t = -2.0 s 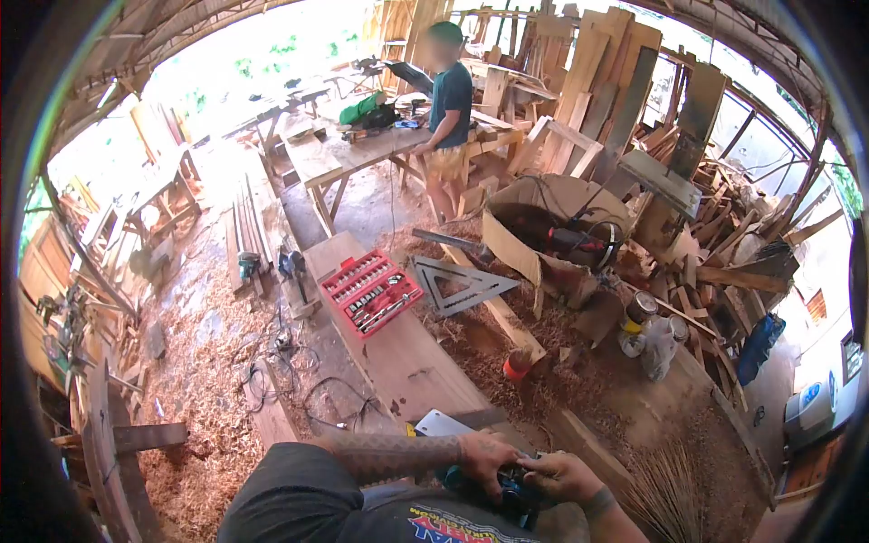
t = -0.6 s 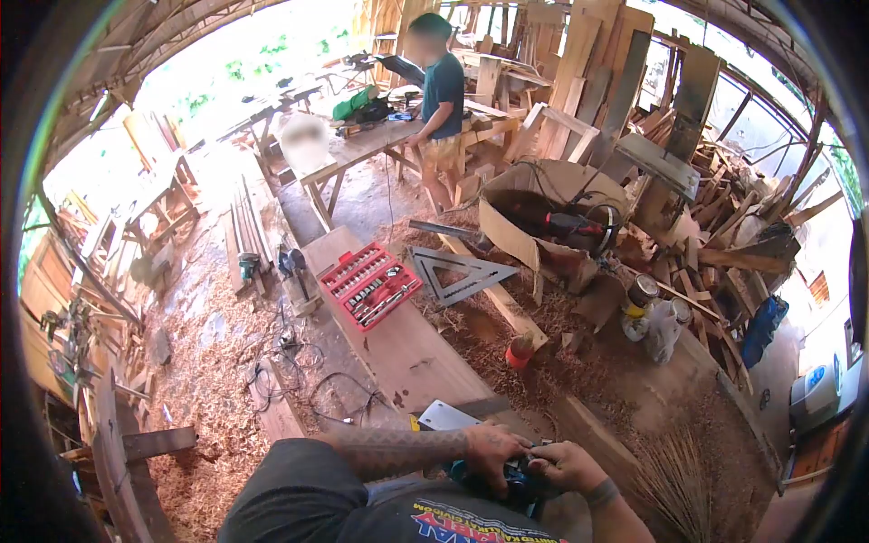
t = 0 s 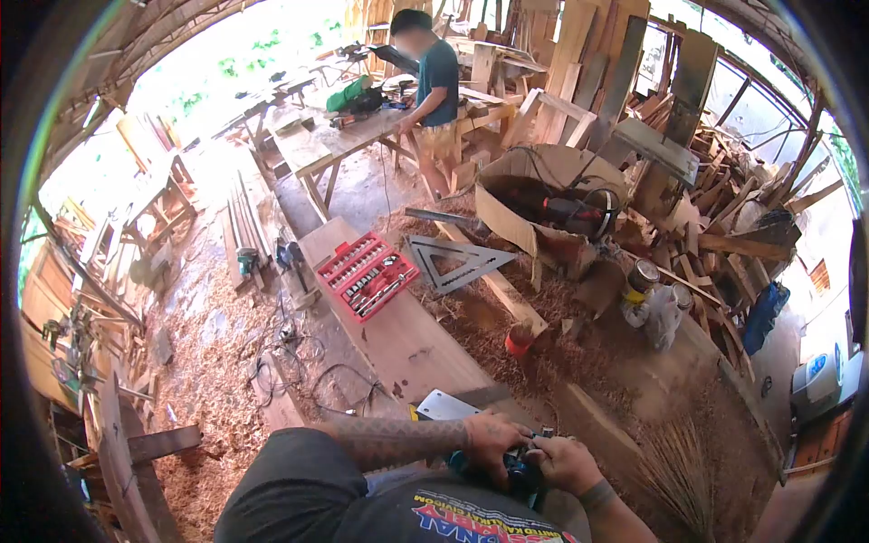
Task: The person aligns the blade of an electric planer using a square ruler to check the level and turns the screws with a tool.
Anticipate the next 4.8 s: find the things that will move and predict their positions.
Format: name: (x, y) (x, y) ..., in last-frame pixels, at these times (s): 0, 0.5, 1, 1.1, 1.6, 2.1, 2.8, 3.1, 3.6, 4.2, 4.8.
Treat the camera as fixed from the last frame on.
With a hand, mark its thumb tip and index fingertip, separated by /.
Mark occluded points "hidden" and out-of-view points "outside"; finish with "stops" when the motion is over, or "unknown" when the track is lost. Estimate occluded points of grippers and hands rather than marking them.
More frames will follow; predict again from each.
blue electric planer: (486, 445) (486, 446) (502, 443) (499, 444) (501, 443) (500, 441) (503, 442) (502, 442) (501, 443) (505, 451) (507, 454)
small socket wrench with red grip: (539, 434) (540, 436) (551, 432) (547, 433) (537, 427) (537, 422) (540, 419) (538, 419) (542, 422) (555, 402) (581, 498)
left hand: (498, 485)/(528, 448) (497, 485)/(529, 448) (498, 483)/(533, 442) (498, 481)/(529, 440) (503, 483)/(527, 453) (505, 482)/(528, 450) (505, 486)/(529, 453) (506, 486)/(531, 454) (505, 485)/(529, 453) (524, 488)/(534, 446) (463, 489)/(475, 441)
right hand: (531, 455)/(531, 446) (534, 456)/(533, 446) (542, 449)/(541, 443) (547, 442)/(545, 438) (540, 429)/(538, 425) (538, 430)/(534, 421) (535, 432)/(526, 425) (533, 431)/(525, 423) (531, 431)/(531, 424) (554, 396)/(550, 393) (578, 503)/(588, 488)

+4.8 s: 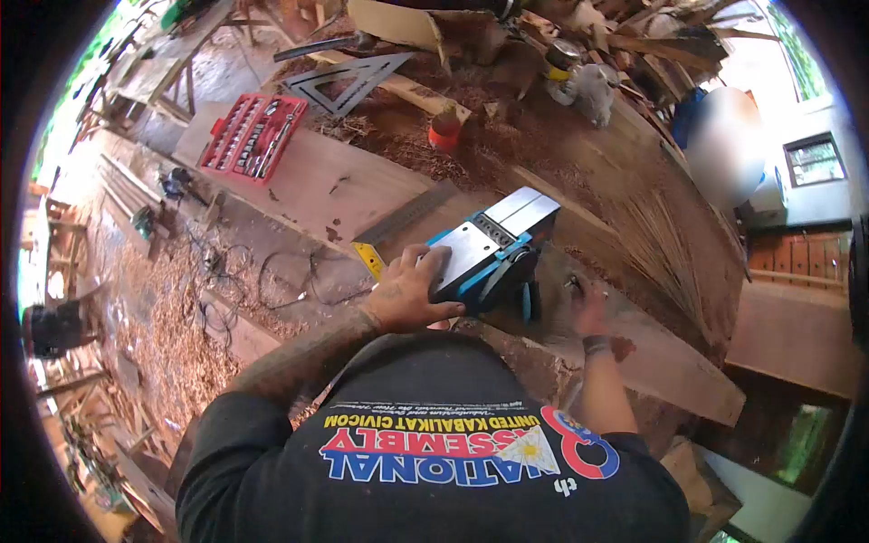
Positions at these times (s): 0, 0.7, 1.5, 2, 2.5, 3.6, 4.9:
blue electric planer: (486, 251) (470, 260) (487, 238) (485, 239) (482, 239) (481, 240) (486, 229)
try square with yellow handle: (392, 228) (413, 219) (466, 263) (459, 282) (463, 293) (458, 316) (458, 322)
left hand: (455, 312)/(443, 250) (364, 272)/(378, 258) (421, 303)/(428, 266) (420, 312)/(428, 283) (415, 316)/(423, 285) (425, 319)/(429, 299) (436, 317)/(453, 295)
right hand: (573, 293)/(577, 275) (526, 218)/(530, 212) (524, 229)/(525, 211) stops

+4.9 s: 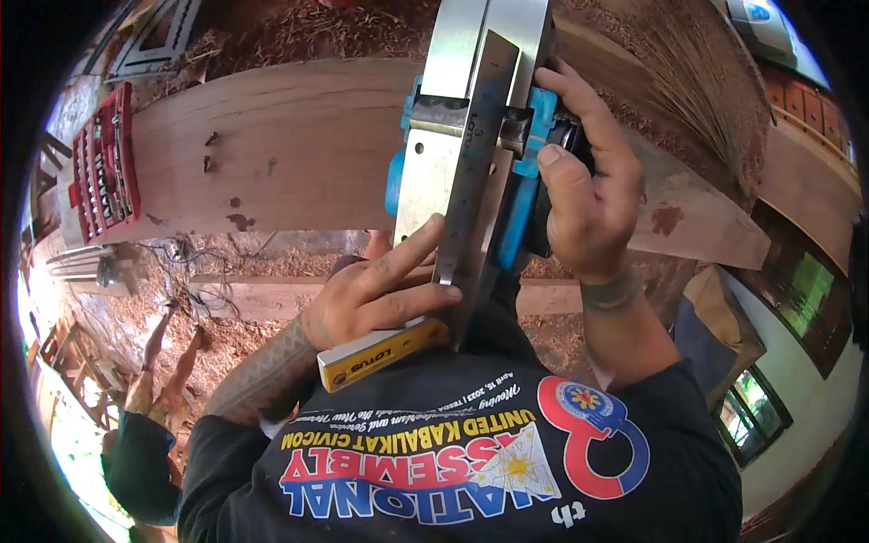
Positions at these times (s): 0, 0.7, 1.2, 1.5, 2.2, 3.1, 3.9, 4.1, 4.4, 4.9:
left hand: (431, 325)/(448, 289) (427, 320)/(446, 290) (431, 327)/(448, 287) (435, 332)/(448, 290) (432, 327)/(449, 286) (433, 325)/(450, 288) (433, 326)/(450, 287) (434, 326)/(449, 286) (438, 336)/(450, 288) (442, 344)/(451, 286)
right hand: (556, 147)/(544, 81) (551, 150)/(543, 84) (551, 140)/(543, 85) (549, 144)/(543, 90) (548, 136)/(542, 94) (547, 133)/(541, 93) (547, 138)/(542, 91) (547, 135)/(542, 92) stops

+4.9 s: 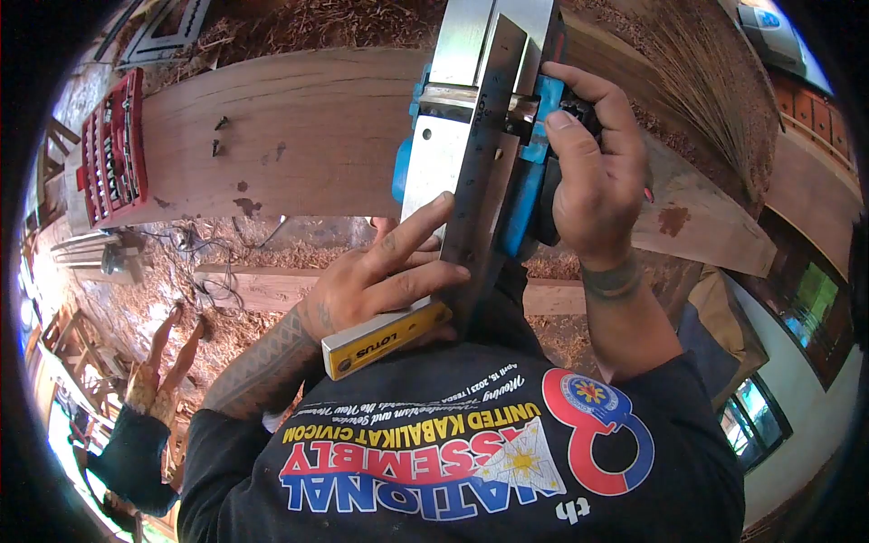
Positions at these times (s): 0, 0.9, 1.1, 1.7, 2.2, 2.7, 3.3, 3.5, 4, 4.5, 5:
try square with yellow handle: (468, 204) (403, 191) stops
left hand: (445, 331)/(456, 271) (403, 300)/(403, 238) (403, 297)/(403, 237) (395, 297)/(398, 243) (394, 294)/(399, 238) (394, 292)/(400, 238) (394, 295)/(401, 239) (393, 293)/(401, 239) stops
right hand: (556, 116)/(550, 79) (558, 142)/(547, 78) (559, 139)/(547, 79) (560, 138)/(550, 77) (561, 120)/(549, 70) (560, 120)/(550, 74) (559, 133)/(549, 74) (558, 137)/(547, 76) (557, 123)/(550, 72) stops

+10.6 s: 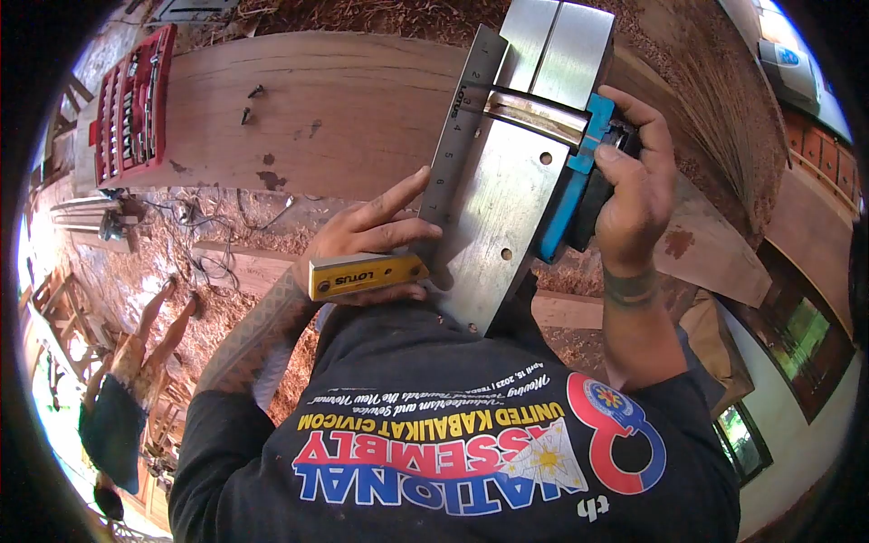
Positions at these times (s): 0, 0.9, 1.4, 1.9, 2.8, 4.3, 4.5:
try square with yellow handle: (440, 187) (439, 187) (439, 185) (440, 185) (502, 206) (504, 214) (503, 214)
left hand: (418, 293)/(431, 233) (418, 293)/(431, 231) (420, 291)/(431, 229) (418, 293)/(433, 230) (465, 330)/(497, 245) (462, 337)/(496, 257) (460, 341)/(493, 259)

